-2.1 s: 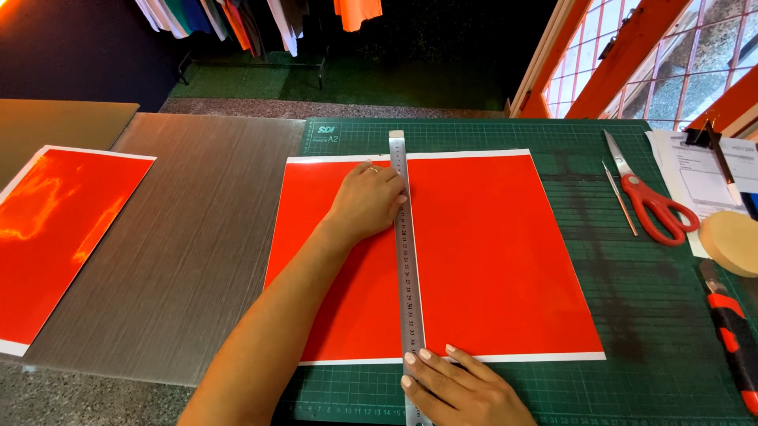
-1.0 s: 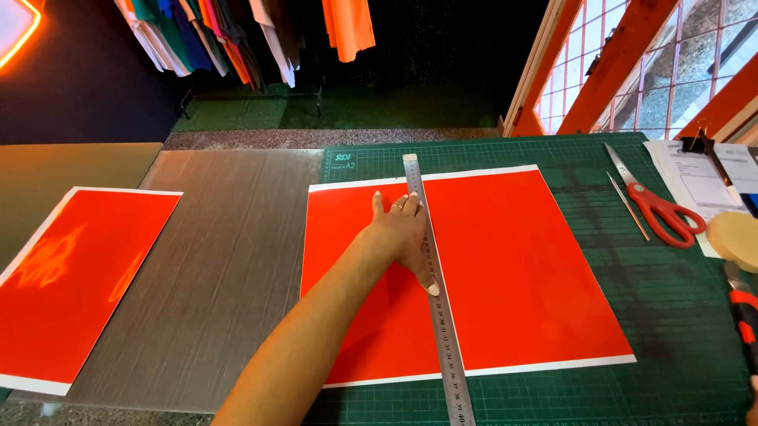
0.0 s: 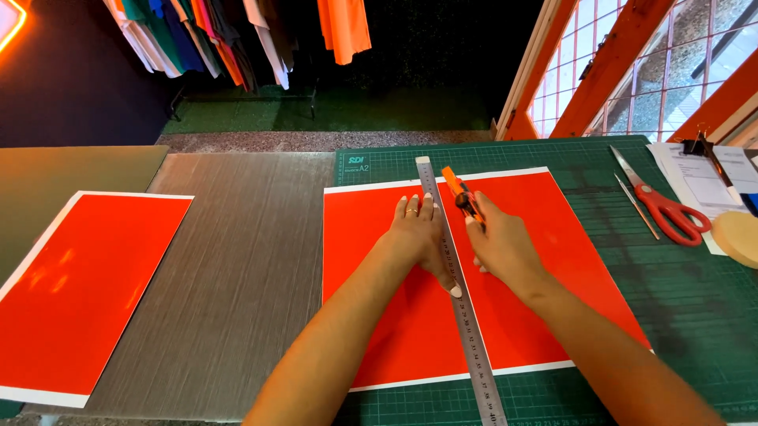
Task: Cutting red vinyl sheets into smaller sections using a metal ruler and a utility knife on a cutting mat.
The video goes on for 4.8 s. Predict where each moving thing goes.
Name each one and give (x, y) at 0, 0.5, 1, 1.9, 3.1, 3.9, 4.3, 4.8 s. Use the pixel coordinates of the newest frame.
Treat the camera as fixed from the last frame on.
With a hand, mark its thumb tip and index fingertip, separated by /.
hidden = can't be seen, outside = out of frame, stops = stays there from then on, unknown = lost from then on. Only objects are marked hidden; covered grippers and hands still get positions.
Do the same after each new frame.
red and black utility knife: (467, 204) (455, 209) (450, 206) (453, 236) (480, 330) (513, 414) outside outside
left hand: (461, 298)/(438, 210) (456, 290)/(438, 209) (459, 276)/(443, 217) (453, 280)/(439, 212) (456, 296)/(442, 228) (457, 296)/(442, 239) (461, 291)/(446, 214) (409, 306)/(394, 203)
right hand: (470, 222)/(475, 198) (455, 216)/(455, 196) (454, 218)/(451, 198) (461, 251)/(458, 225) (489, 368)/(490, 318) outside outside outside/(650, 420)

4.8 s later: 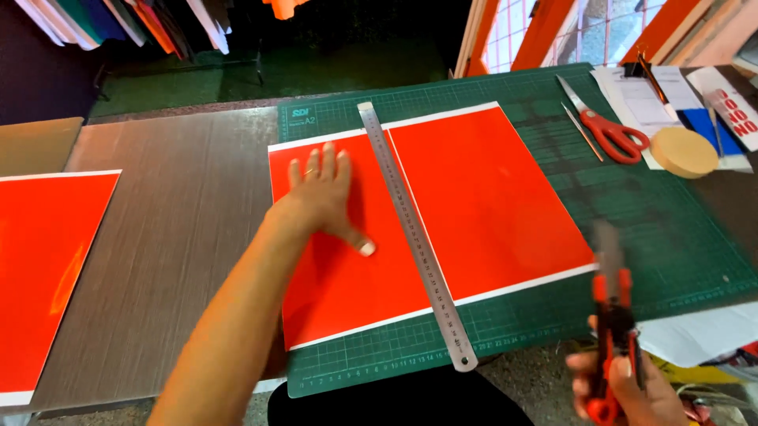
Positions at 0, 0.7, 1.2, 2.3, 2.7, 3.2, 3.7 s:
metal ruler: (410, 221) (228, 269) (237, 249) stops
red and black utility knife: (614, 325) (682, 318) (699, 255) (724, 202) stops
red vinyl sheet: (346, 234) (159, 272) (162, 261) stops
red vinyl sheet: (483, 195) (483, 195) (492, 197) (439, 236) (433, 239) (445, 235) (432, 242)
thin metal craft knife: (582, 133) (582, 133) (582, 133) (568, 111) (568, 108) (656, 183) (752, 266)
left hand: (371, 255)/(345, 153) (168, 303)/(164, 203) (479, 238)/(473, 190) (426, 247)/(424, 243) (444, 288)/(424, 231) (435, 371)/(414, 316) (447, 358)/(450, 334)
right hand: (619, 359)/(599, 326) (698, 294)/(645, 340) (691, 237)/(673, 215) (579, 138)/(574, 125) (568, 134)/(570, 111) (731, 211)/(710, 195) (711, 239)/(742, 235)

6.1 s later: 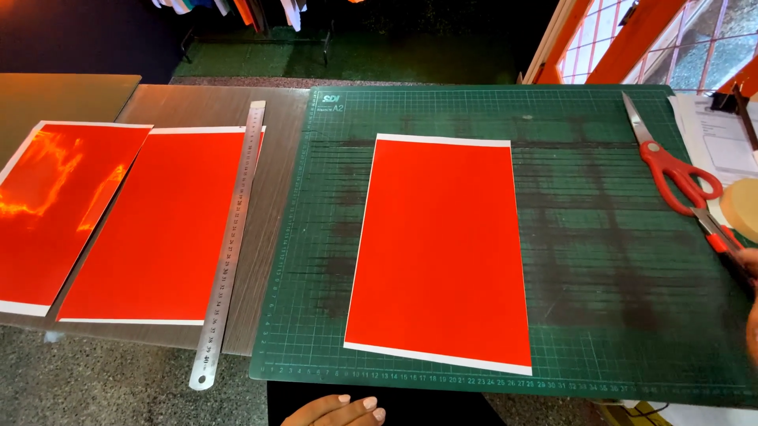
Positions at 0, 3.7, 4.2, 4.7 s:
red and black utility knife: (732, 254) outside stops
thin metal craft knife: hidden outside outside (680, 317)
right hand: outside/(719, 272) outside outside (601, 271)/(535, 281)

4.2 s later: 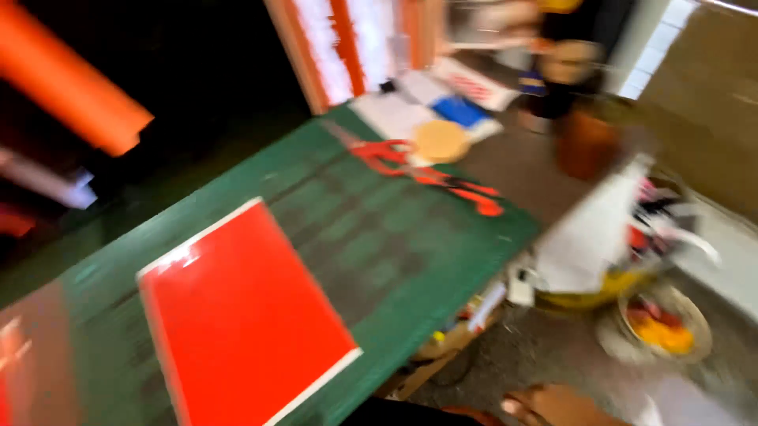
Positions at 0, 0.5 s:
thin metal craft knife: (474, 343) (390, 269)
right hand: (508, 408)/(513, 407) (329, 276)/(321, 308)

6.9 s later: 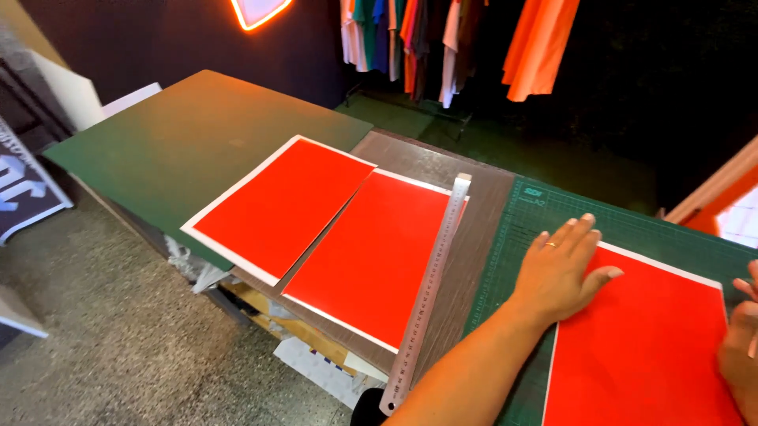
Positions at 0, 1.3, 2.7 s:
thin metal craft knife: (753, 341) (720, 308) (721, 308)
left hand: (616, 272)/(597, 233) (590, 286)/(583, 276) (576, 283)/(576, 283)
right hand: (741, 298)/(754, 265) (706, 300)/(710, 287) (717, 295)/(714, 268)

